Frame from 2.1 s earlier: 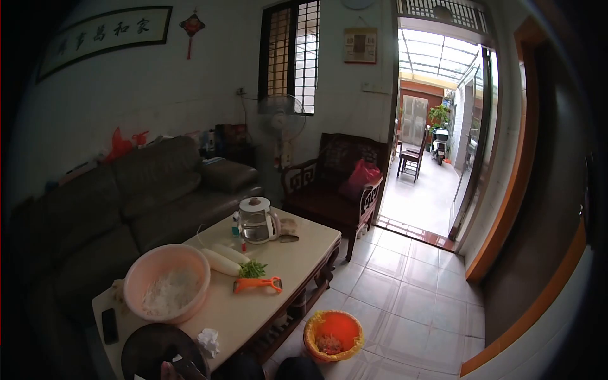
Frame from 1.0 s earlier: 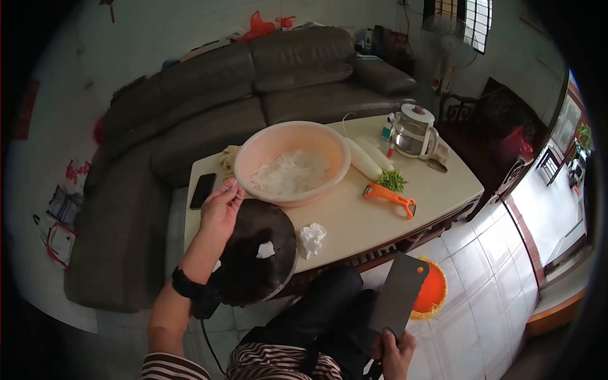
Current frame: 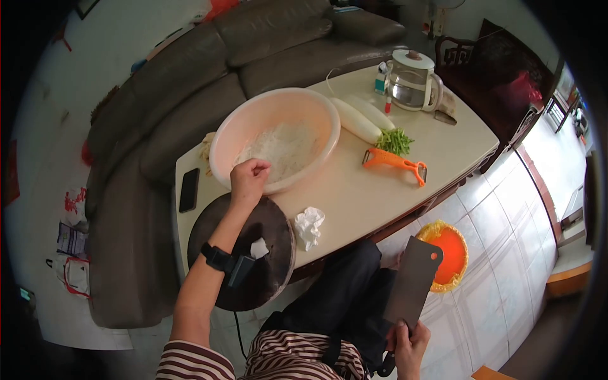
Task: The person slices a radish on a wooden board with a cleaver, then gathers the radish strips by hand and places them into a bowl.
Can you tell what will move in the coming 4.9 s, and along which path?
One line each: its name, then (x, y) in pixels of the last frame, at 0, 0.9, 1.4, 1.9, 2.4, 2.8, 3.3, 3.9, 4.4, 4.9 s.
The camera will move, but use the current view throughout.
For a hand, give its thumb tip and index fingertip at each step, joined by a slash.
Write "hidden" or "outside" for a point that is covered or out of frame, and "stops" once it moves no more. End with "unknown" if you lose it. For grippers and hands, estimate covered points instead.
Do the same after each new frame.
steel cleaver: (412, 282) (400, 283) (365, 277) (306, 287) (246, 302) (248, 300) (241, 296) (236, 295) (233, 292) (233, 290)
white radish slice: (258, 249) (258, 249) (256, 248) (254, 270) (253, 291) (254, 291) (255, 293) (254, 294) stops
left hand: (262, 170)/(266, 161) (259, 238)/(261, 223) (256, 259)/(255, 242) (244, 300)/(248, 289) (243, 313)/(246, 303) (243, 312)/(245, 302) stops
right hand: (400, 320)/(393, 331) (388, 321)/(383, 331) (359, 318)/(358, 327) (317, 329)/(320, 332) (283, 333)/(277, 313) (280, 331)/(278, 317) (276, 329)/(270, 315) (269, 326)/(268, 317) stops

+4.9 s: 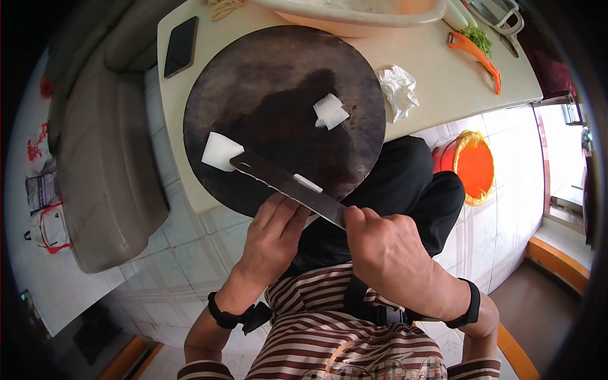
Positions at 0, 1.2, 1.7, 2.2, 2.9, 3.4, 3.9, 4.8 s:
steel cleaver: (289, 186) (289, 186) (285, 196) (297, 205) (322, 155) (385, 133) (378, 135) (381, 153)
white radish slice: (307, 183) (307, 184) (305, 192) (314, 201) hidden hidden hidden hidden
left hand: (302, 215)/(306, 205) (300, 218)/(304, 206) (300, 219)/(304, 207) (295, 221)/(300, 210) (282, 206)/(284, 192) (328, 127)/(330, 107) (329, 121)/(330, 104) (326, 115)/(333, 103)
right hand: (362, 240)/(359, 228) (361, 239)/(360, 227) (362, 244)/(359, 233) (369, 252)/(367, 241) (373, 219)/(383, 222) (410, 205)/(414, 203) (407, 206)/(411, 205) (408, 227)/(413, 229)

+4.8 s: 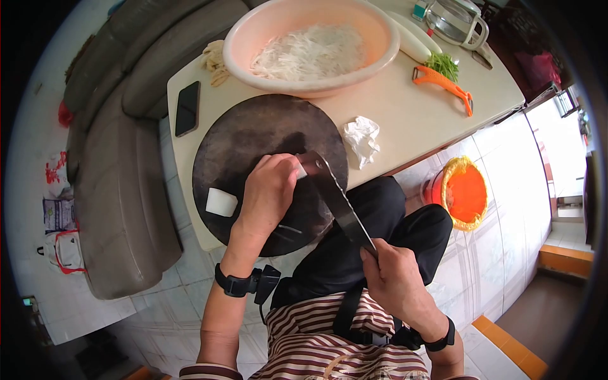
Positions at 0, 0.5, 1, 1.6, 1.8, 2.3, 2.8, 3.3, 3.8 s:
steel cleaver: (335, 199) (310, 210) (279, 255) (284, 234) (283, 249) (262, 238) (268, 244) (272, 248) (266, 243)
white radish slice: (300, 171) (285, 214) (270, 254) (289, 237) hidden hidden hidden hidden hidden
left hand: (295, 171)/(299, 162) (253, 230)/(255, 221) (257, 262)/(258, 252) (278, 255)/(281, 242) (281, 261)/(282, 251) stops
right hand: (363, 256)/(368, 257) (343, 267)/(349, 266) (341, 292)/(335, 281) (347, 270)/(345, 262) (348, 286)/(339, 267) (325, 272)/(322, 262) (331, 277)/(326, 266) (334, 284)/(330, 274) (329, 277)/(324, 268)

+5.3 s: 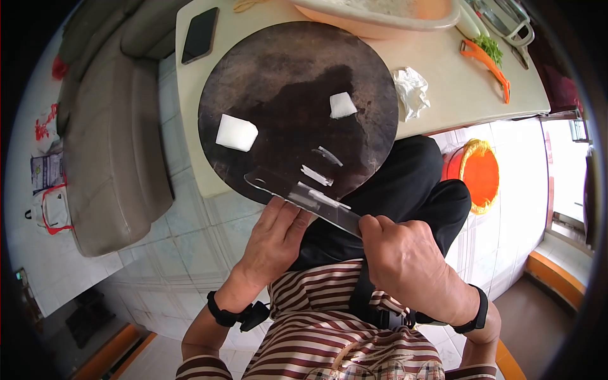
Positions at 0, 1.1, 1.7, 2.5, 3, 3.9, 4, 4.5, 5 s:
steel cleaver: (303, 199) (281, 182) (301, 194) (321, 144) (338, 154) (365, 209) (364, 211) (360, 213) (369, 221)
bunch of thin radish strips: (322, 197) (322, 197) (322, 197) (317, 179) (309, 192) (300, 195) (299, 195) (285, 194) (301, 182)
left hand: (305, 221)/(311, 203) (301, 222)/(310, 203) (302, 221)/(308, 203) (302, 199)/(304, 175) (277, 179)/(302, 160) (280, 192)/(288, 170) (281, 193)/(287, 170) (278, 193)/(274, 165) (306, 181)/(300, 150)
right hand: (376, 248)/(376, 237) (357, 230)/(356, 222) (379, 238)/(379, 230) (375, 207)/(387, 215) (371, 211)/(377, 235) (397, 252)/(407, 273) (394, 254)/(404, 275) (392, 257)/(401, 276) (403, 274)/(408, 293)

